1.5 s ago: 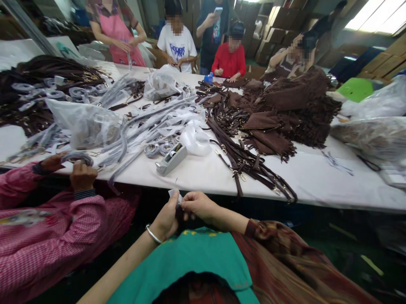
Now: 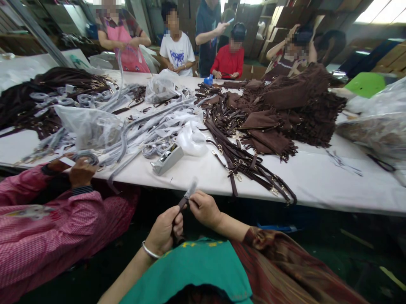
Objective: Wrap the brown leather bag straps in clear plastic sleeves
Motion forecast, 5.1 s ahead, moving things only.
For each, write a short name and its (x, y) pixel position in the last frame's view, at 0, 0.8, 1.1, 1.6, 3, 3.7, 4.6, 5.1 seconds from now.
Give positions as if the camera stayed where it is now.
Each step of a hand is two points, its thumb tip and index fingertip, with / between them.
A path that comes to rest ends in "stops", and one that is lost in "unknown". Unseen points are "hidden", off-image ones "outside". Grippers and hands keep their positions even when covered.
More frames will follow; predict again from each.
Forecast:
brown leather strap with gold clasps: (180, 210) (187, 217) (185, 220) (174, 208) (170, 206) (171, 203) (174, 203) (175, 202)
clear plastic sleeve: (190, 190) (190, 198) (186, 200) (182, 199) (176, 188) (176, 184) (172, 184) (177, 185)
left hand: (180, 206)/(184, 211) (186, 225)/(192, 221) (184, 235)/(189, 233) (173, 208)/(178, 216) (172, 207)/(170, 219) (174, 206)/(173, 216) (173, 205)/(171, 213) (172, 209)/(176, 210)
right hand: (191, 202)/(190, 206) (192, 202)/(193, 206) (189, 201)/(189, 205) (185, 202)/(184, 206) (185, 199)/(184, 202) (179, 199)/(180, 200) (181, 200)/(180, 203) (185, 195)/(185, 198)

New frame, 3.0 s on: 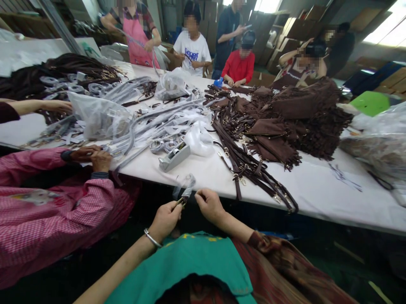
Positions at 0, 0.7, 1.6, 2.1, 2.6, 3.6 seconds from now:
brown leather strap with gold clasps: (181, 203) (182, 200) (185, 200) (187, 199) (193, 195) (203, 206)
clear plastic sleeve: (187, 186) (187, 182) (185, 182) (189, 183) (193, 204) (203, 215)
left hand: (183, 204)/(181, 215) (186, 203)/(184, 213) (185, 202)/(182, 210) (186, 206)/(189, 207) unknown
right hand: (196, 197)/(195, 200) (190, 197)/(190, 198) (192, 198)/(191, 201) (197, 194)/(196, 196) (198, 188)/(197, 193) (206, 200)/(206, 203)

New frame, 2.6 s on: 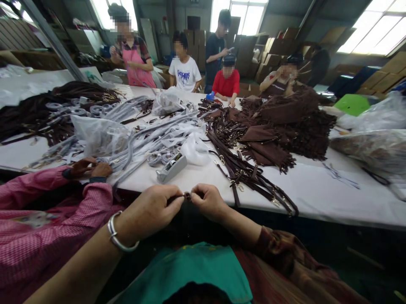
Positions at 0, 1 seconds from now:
brown leather strap with gold clasps: (187, 203) (197, 213)
clear plastic sleeve: (188, 211) (198, 221)
right hand: (192, 196)/(192, 200) (201, 207)/(201, 210)

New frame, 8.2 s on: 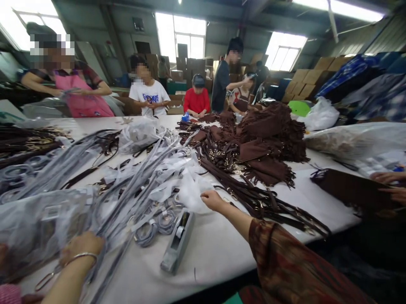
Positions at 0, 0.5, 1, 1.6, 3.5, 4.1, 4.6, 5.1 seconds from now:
clear plastic sleeve: hidden (158, 194) (160, 172) (255, 260) outside outside outside outside
right hand: (203, 198)/(199, 198) (162, 203)/(163, 200) (160, 163)/(160, 167) outside outside outside unknown

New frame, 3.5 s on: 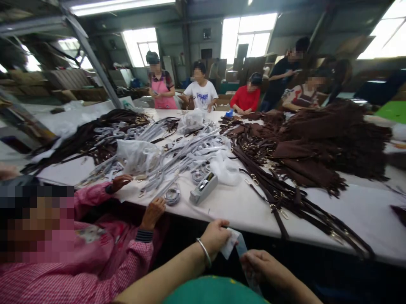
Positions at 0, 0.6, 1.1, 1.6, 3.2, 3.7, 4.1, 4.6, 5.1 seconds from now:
clear plastic sleeve: (236, 241) (209, 248) (221, 238) (243, 246) hidden (230, 272) (236, 267) (259, 244) (232, 237)
brown leather strap with gold clasps: hidden hidden hidden hidden hidden hidden hidden (234, 256) (227, 265)
left hand: (232, 235)/(230, 223) (208, 236)/(205, 228) (220, 228)/(215, 222) (248, 235)/(241, 227) unknown
right hand: (245, 256)/(243, 269) (212, 257)/(219, 259) (233, 251)/(233, 271) (240, 250)/(242, 258) unknown

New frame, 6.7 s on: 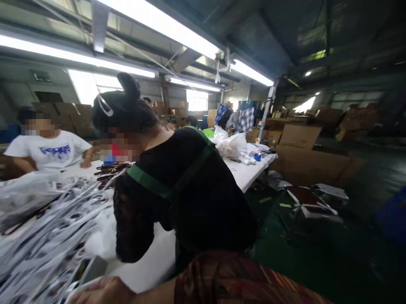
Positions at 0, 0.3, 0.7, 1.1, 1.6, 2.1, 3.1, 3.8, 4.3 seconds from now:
clear plastic sleeve: hidden (84, 291) (101, 285) (101, 285) outside outside outside outside outside

